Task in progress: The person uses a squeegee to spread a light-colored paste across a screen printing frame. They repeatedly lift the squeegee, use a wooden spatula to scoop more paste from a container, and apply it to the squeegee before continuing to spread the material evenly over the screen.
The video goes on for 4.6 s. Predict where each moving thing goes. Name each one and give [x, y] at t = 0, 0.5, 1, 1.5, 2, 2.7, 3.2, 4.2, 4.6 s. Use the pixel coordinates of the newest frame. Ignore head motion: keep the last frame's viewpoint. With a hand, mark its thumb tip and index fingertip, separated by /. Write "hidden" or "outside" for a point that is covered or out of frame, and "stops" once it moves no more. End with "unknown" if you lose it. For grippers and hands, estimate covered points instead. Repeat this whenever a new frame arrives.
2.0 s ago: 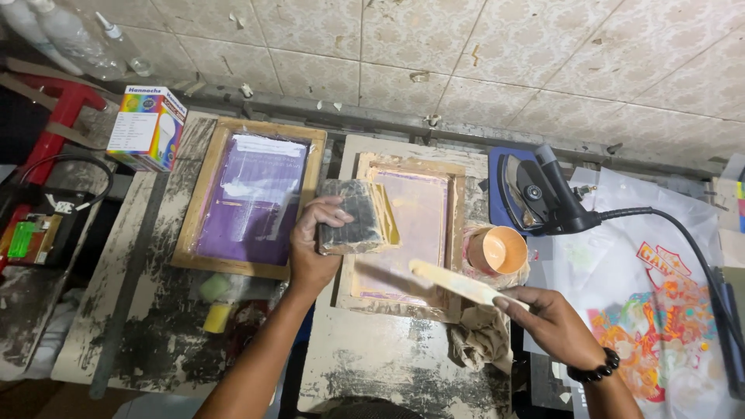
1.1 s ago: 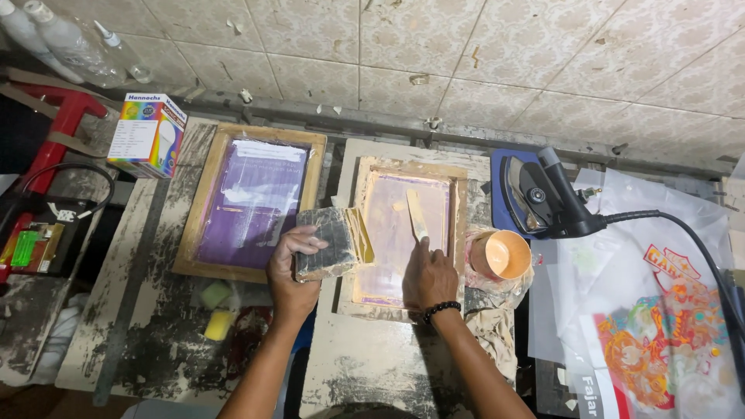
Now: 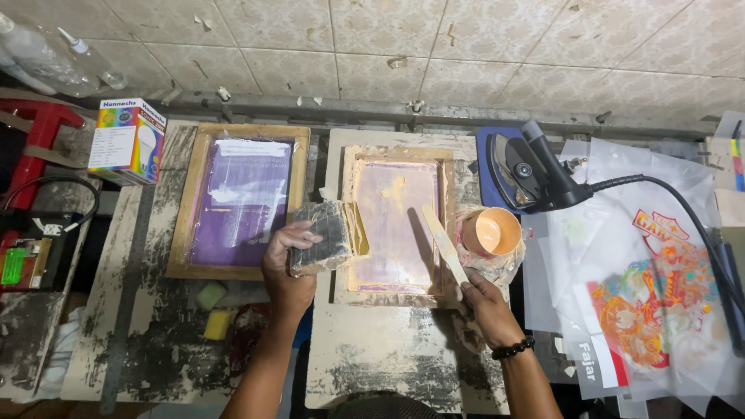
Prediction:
dark paint-stained squeegee: [327, 236] [334, 237] [334, 238] [335, 235] [381, 256] [386, 253] [408, 195] [384, 190] [388, 194]
pale wooden spatula: [446, 248] [438, 228] [420, 212] [427, 266] [508, 254] stops
left hand: [313, 249]/[309, 249] [338, 249]/[313, 253] [334, 247]/[315, 254] [327, 248]/[318, 246] [378, 273]/[365, 265] [402, 277]/[423, 249] [378, 244]/[367, 219] [361, 247]/[345, 236] [358, 246]/[344, 236]
right hand: [463, 284]/[451, 266] [437, 270]/[447, 240] [421, 258]/[422, 231] [446, 302]/[437, 281] [518, 285]/[519, 280] [425, 285]/[426, 269] [429, 215]/[427, 203] [403, 200]/[395, 200] [404, 202]/[396, 192]

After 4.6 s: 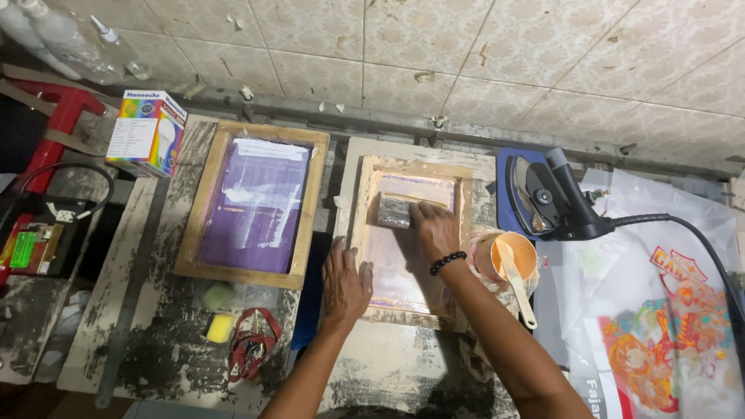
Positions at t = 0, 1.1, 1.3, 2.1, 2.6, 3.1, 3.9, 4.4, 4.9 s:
dark paint-stained squeegee: [404, 212] [403, 216] [404, 247] [407, 225] [410, 211] [402, 254] [409, 209] [402, 256] [402, 254]
right hand: [420, 221]/[412, 211] [417, 226]/[409, 220] [421, 254]/[416, 254] [422, 230]/[421, 231] [425, 214]/[423, 218] [418, 263]/[419, 265] [428, 216]/[429, 219] [423, 258]/[424, 260] [417, 260]/[408, 255]

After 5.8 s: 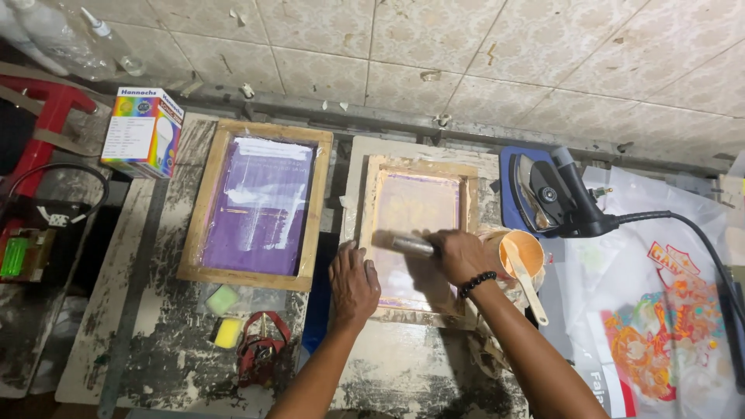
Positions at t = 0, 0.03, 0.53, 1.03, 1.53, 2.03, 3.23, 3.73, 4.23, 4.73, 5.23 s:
dark paint-stained squeegee: [416, 246] [417, 234] [415, 237] [405, 248] [409, 218] [412, 186] [412, 237] [409, 214] [412, 208] [418, 209] [409, 260]
right hand: [436, 248]/[432, 246] [436, 240]/[431, 238] [436, 247]/[429, 239] [428, 253]/[426, 255] [419, 228]/[414, 223] [430, 196]/[431, 193] [431, 250]/[431, 245] [430, 220]/[428, 219] [430, 215]/[426, 214] [436, 225]/[435, 217] [429, 261]/[429, 264]

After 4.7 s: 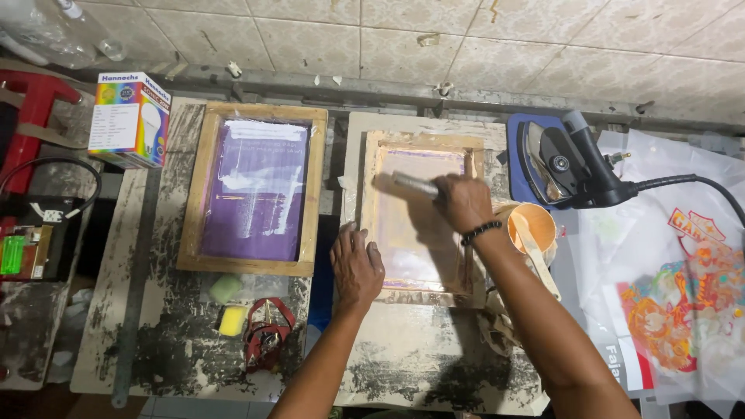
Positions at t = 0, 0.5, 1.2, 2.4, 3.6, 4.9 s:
dark paint-stained squeegee: [419, 186] [412, 240] [417, 233] [413, 206] [413, 184] [414, 248]
right hand: [439, 201]/[438, 193] [432, 239]/[433, 242] [438, 245]/[436, 239] [425, 213]/[418, 208] [429, 195]/[427, 191] [434, 257]/[434, 248]

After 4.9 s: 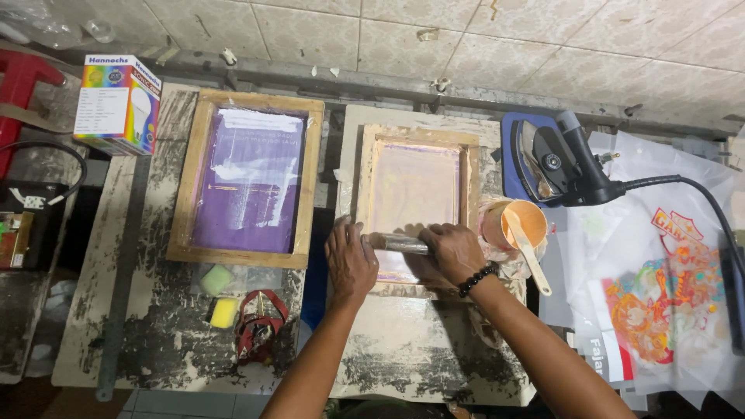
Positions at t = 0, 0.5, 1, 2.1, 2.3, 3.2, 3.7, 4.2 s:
dark paint-stained squeegee: [409, 243] [407, 200] [416, 157] [414, 210] [415, 158] [415, 182] [419, 183] [403, 226]
right hand: [429, 252]/[429, 244] [420, 212]/[412, 205] [432, 163]/[433, 159] [435, 225]/[439, 222] [430, 174]/[434, 167] [428, 189]/[426, 187] [432, 192]/[432, 187] [417, 241]/[419, 232]

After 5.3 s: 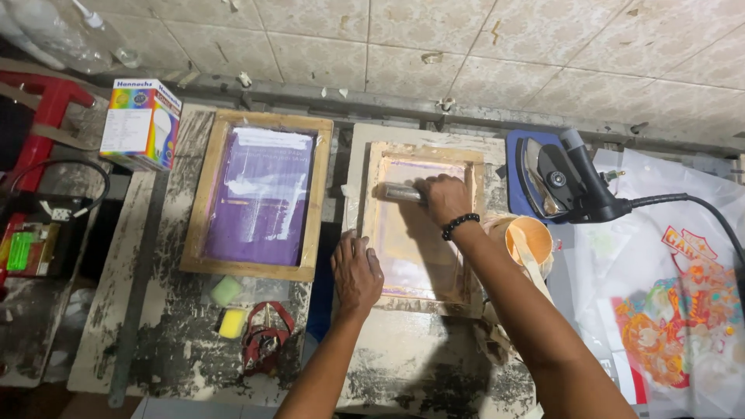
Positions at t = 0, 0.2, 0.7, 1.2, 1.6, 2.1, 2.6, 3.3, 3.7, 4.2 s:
dark paint-stained squeegee: [409, 193] [408, 249] [414, 219] [421, 176] [409, 253] [426, 257] [418, 231] [439, 164] [421, 190] [416, 218]
right hand: [423, 206]/[424, 197] [424, 260]/[424, 256] [419, 231]/[416, 226] [435, 186]/[438, 182] [426, 253]/[423, 256] [439, 267]/[433, 253] [432, 241]/[431, 227] [446, 185]/[450, 167] [437, 201]/[434, 194] [431, 226]/[430, 225]

